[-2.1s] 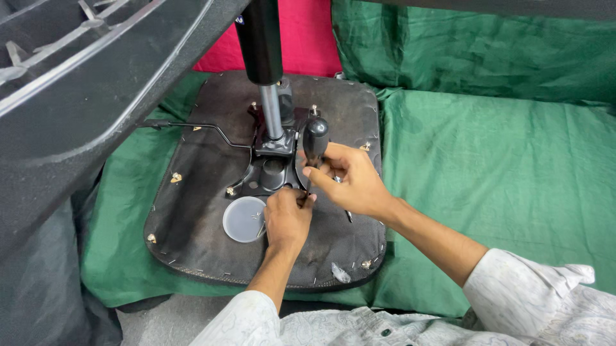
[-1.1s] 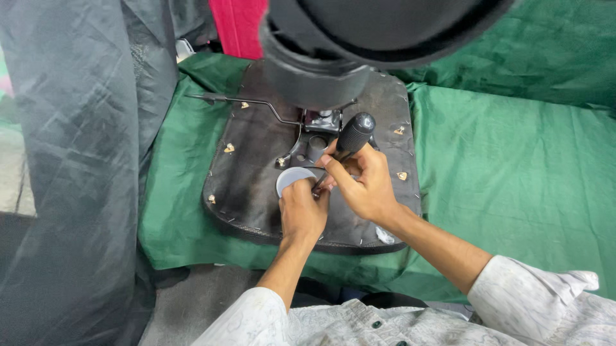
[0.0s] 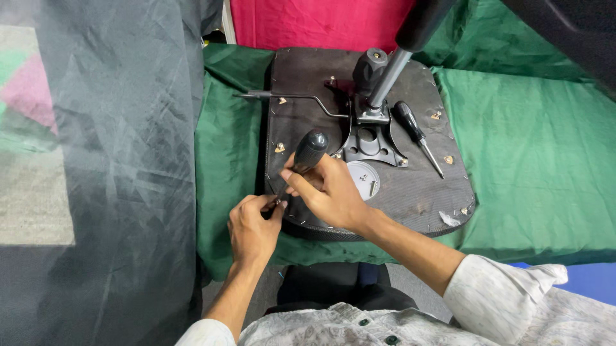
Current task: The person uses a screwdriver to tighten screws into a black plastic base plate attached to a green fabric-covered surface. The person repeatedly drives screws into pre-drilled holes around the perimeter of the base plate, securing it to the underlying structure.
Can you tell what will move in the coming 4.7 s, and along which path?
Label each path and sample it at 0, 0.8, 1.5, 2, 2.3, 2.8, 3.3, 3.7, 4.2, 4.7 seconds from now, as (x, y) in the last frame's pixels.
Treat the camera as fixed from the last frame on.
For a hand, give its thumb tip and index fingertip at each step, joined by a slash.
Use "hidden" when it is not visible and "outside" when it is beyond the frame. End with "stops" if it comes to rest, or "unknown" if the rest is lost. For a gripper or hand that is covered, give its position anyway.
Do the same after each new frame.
black-handled screwdriver: (302, 163) (291, 164) (292, 155) (288, 154) (286, 160) (283, 163) (280, 172) (268, 179) (277, 164) (290, 177)
right hand: (287, 176)/(288, 170) (277, 179)/(282, 171) (268, 175)/(292, 173) (279, 173)/(272, 164) (278, 180)/(273, 169) (276, 182)/(273, 171) (266, 192)/(275, 177) (252, 196)/(270, 178) (269, 182)/(266, 168) (265, 193)/(293, 186)

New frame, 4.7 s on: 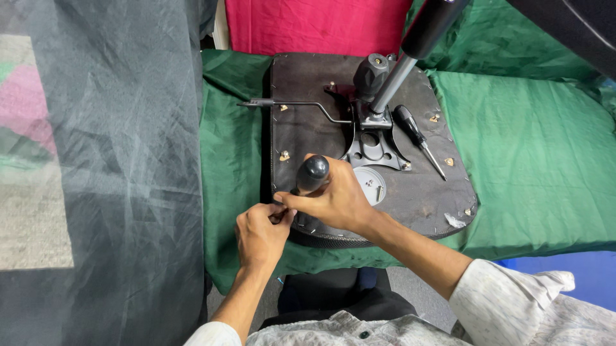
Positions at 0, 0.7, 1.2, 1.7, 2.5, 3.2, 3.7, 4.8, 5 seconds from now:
black-handled screwdriver: (306, 183) (298, 176) (304, 186) (311, 174) (293, 178) (302, 169) (293, 166) (296, 162) (299, 162)
right hand: (282, 200)/(309, 192) (288, 193)/(285, 183) (280, 207)/(303, 194) (298, 193)/(289, 184) (277, 201)/(287, 186) (294, 191)/(282, 180) (280, 192)/(286, 182) (285, 191)/(284, 181) (283, 193)/(290, 182)

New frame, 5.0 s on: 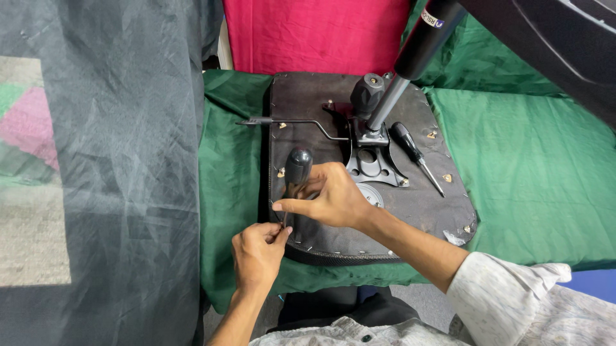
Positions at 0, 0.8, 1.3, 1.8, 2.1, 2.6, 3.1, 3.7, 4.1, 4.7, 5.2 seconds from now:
black-handled screwdriver: (295, 180) (282, 187) (295, 189) (301, 202) stops
right hand: (279, 210)/(286, 199) (282, 211)/(273, 189) (278, 213)/(287, 192) (291, 222)/(305, 219) (293, 225)/(295, 223) (292, 225)/(307, 222) (292, 225)/(303, 220) (288, 224)/(301, 220) (291, 225)/(304, 222) (292, 225)/(305, 223) (287, 221)/(299, 223)

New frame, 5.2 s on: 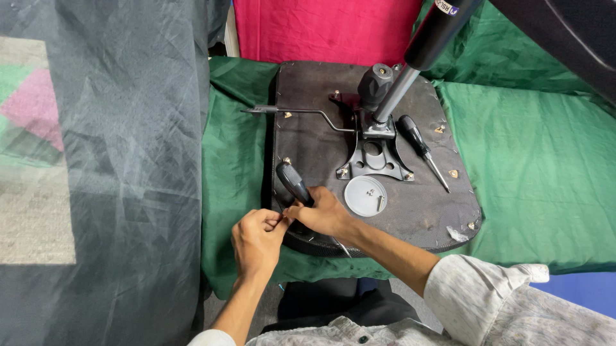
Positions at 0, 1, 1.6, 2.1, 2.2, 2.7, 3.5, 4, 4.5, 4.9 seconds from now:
black-handled screwdriver: (304, 197) (304, 206) (304, 209) (302, 208) (302, 206) (306, 178) (326, 176) (309, 175) (300, 176) (287, 185)
right hand: (288, 212)/(301, 215) (286, 222)/(302, 220) (285, 222)/(298, 221) (289, 211)/(294, 219) (288, 208)/(294, 220) (284, 185)/(299, 190) (313, 184)/(316, 173) (292, 185)/(291, 176) (283, 192)/(287, 185) (271, 204)/(285, 197)

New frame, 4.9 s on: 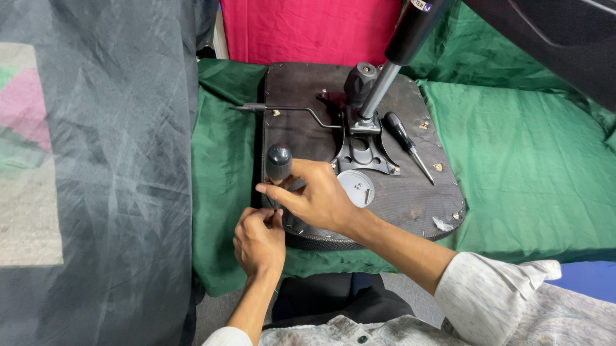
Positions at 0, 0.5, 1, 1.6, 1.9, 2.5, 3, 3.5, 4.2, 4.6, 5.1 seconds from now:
black-handled screwdriver: (278, 173) (284, 170) (270, 178) (270, 172) (288, 178) (278, 172) (270, 167) (294, 194) (296, 197) stops
right hand: (263, 192)/(276, 186) (270, 188)/(276, 181) (256, 197)/(273, 189) (258, 191)/(269, 188) (269, 191)/(273, 191) (271, 198)/(277, 186) (258, 195)/(278, 183) (282, 210)/(283, 210) (280, 217)/(286, 213) (282, 218)/(289, 217) (281, 217)/(283, 217)

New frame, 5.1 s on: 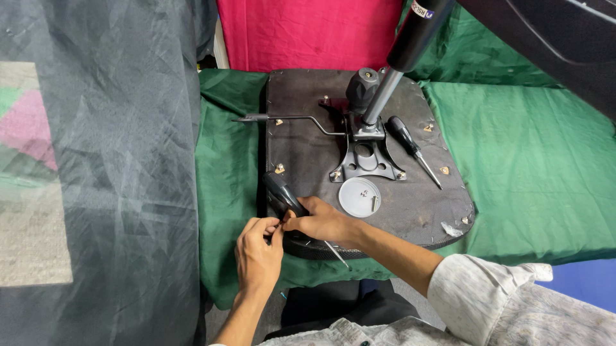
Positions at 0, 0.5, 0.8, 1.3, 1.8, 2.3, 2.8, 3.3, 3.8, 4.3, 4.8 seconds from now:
black-handled screwdriver: (296, 209) (297, 210) (296, 208) (296, 209) (298, 185) (289, 180) (295, 187) (288, 190) (289, 183) (298, 172) (301, 201)
right hand: (285, 226)/(287, 226) (287, 227)/(287, 227) (286, 226)/(290, 225) (283, 228)/(285, 223) (291, 202)/(293, 198) (279, 200)/(283, 187) (289, 202)/(286, 191) (273, 204)/(282, 196) (285, 205)/(279, 190) (298, 185)/(299, 181) (290, 216)/(295, 220)

